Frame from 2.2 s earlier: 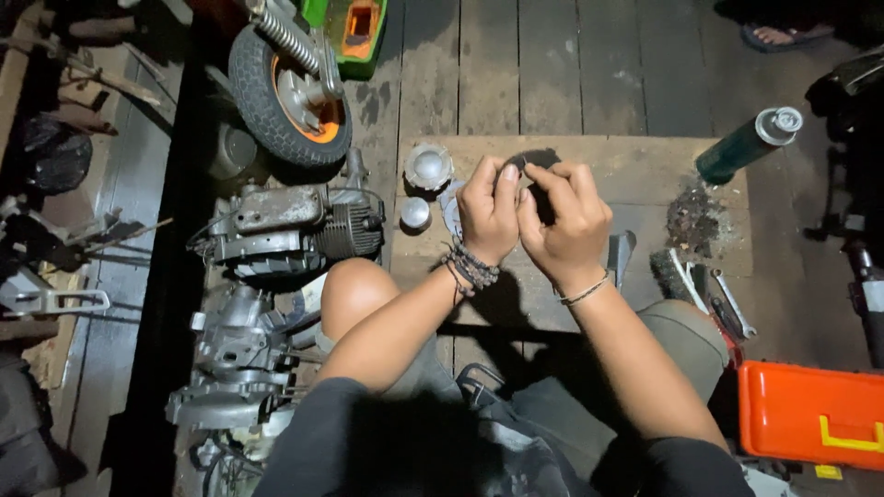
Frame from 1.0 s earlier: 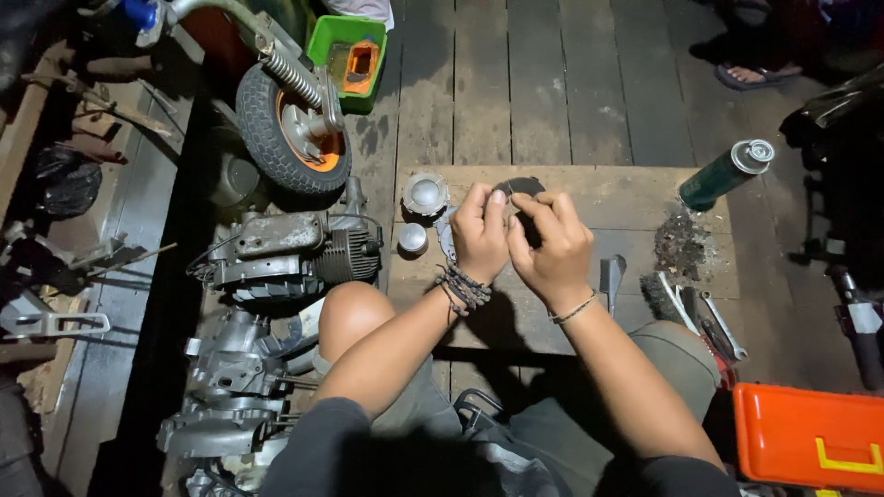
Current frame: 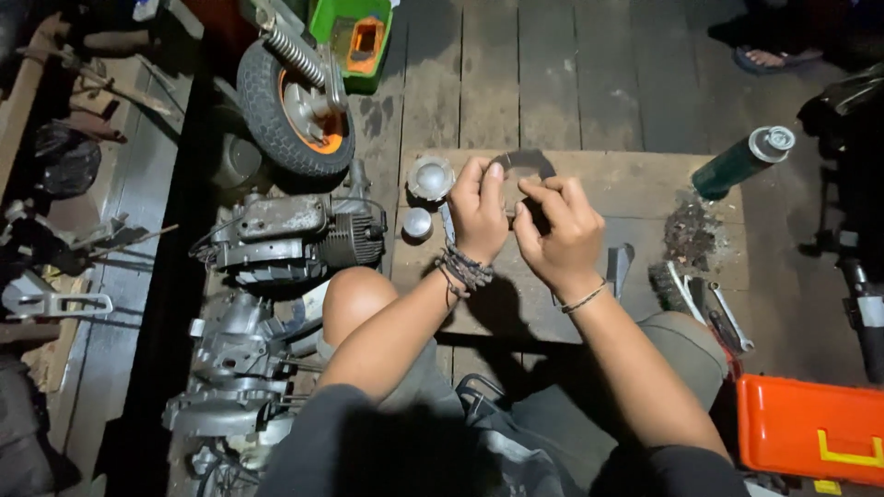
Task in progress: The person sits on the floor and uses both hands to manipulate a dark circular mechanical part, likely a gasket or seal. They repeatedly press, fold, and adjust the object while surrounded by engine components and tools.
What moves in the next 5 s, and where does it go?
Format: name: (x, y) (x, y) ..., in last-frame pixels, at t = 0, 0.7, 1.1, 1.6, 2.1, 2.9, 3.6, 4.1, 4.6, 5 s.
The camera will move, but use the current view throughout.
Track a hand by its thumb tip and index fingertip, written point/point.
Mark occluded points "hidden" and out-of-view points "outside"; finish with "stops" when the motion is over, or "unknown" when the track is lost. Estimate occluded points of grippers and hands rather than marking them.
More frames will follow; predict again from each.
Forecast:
dark ring-shaped clutch plate: (519, 189) (523, 197) (509, 186) (525, 186) (530, 222) (525, 197) stops
left hand: (494, 166)/(508, 181) (499, 174)/(514, 187) (475, 159)/(489, 172) (490, 165)/(505, 178) (521, 179)/(525, 188) (504, 168)/(516, 179) (506, 172)/(515, 186) (516, 174)/(516, 186) stops
right hand: (524, 202)/(519, 187) (525, 201)/(520, 183) (584, 179)/(580, 165) (556, 177)/(556, 175) (556, 199)/(552, 202) (532, 200)/(534, 180) (530, 202)/(529, 187) stops

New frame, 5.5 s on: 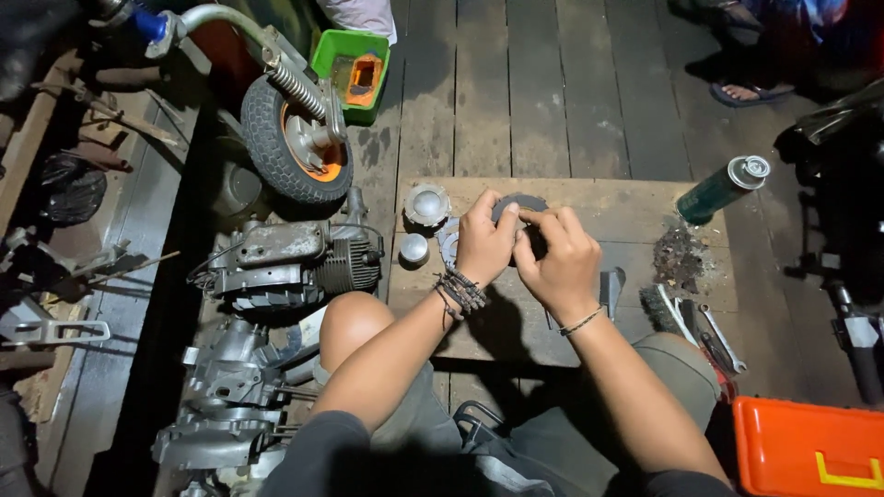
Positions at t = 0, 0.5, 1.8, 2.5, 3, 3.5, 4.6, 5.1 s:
left hand: (512, 206)/(511, 217) (513, 207)/(513, 215) (513, 213)/(515, 222) (515, 219)/(521, 225) stops

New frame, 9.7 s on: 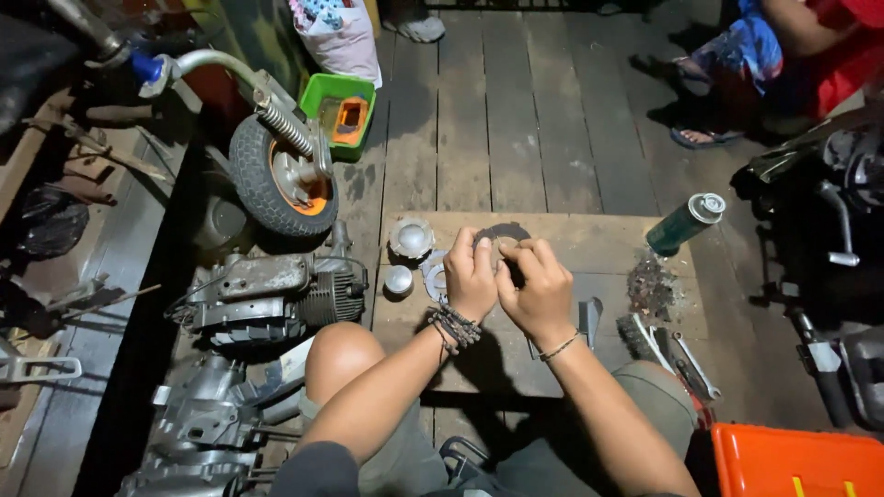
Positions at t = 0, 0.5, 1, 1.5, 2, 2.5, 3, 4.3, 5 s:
left hand: (482, 240)/(489, 249) (483, 240)/(492, 249) (484, 244)/(492, 252) (488, 249)/(499, 256) (483, 247)/(492, 253) (492, 250)/(501, 256) (495, 252)/(503, 259) (484, 248)/(492, 254) (484, 242)/(496, 251)

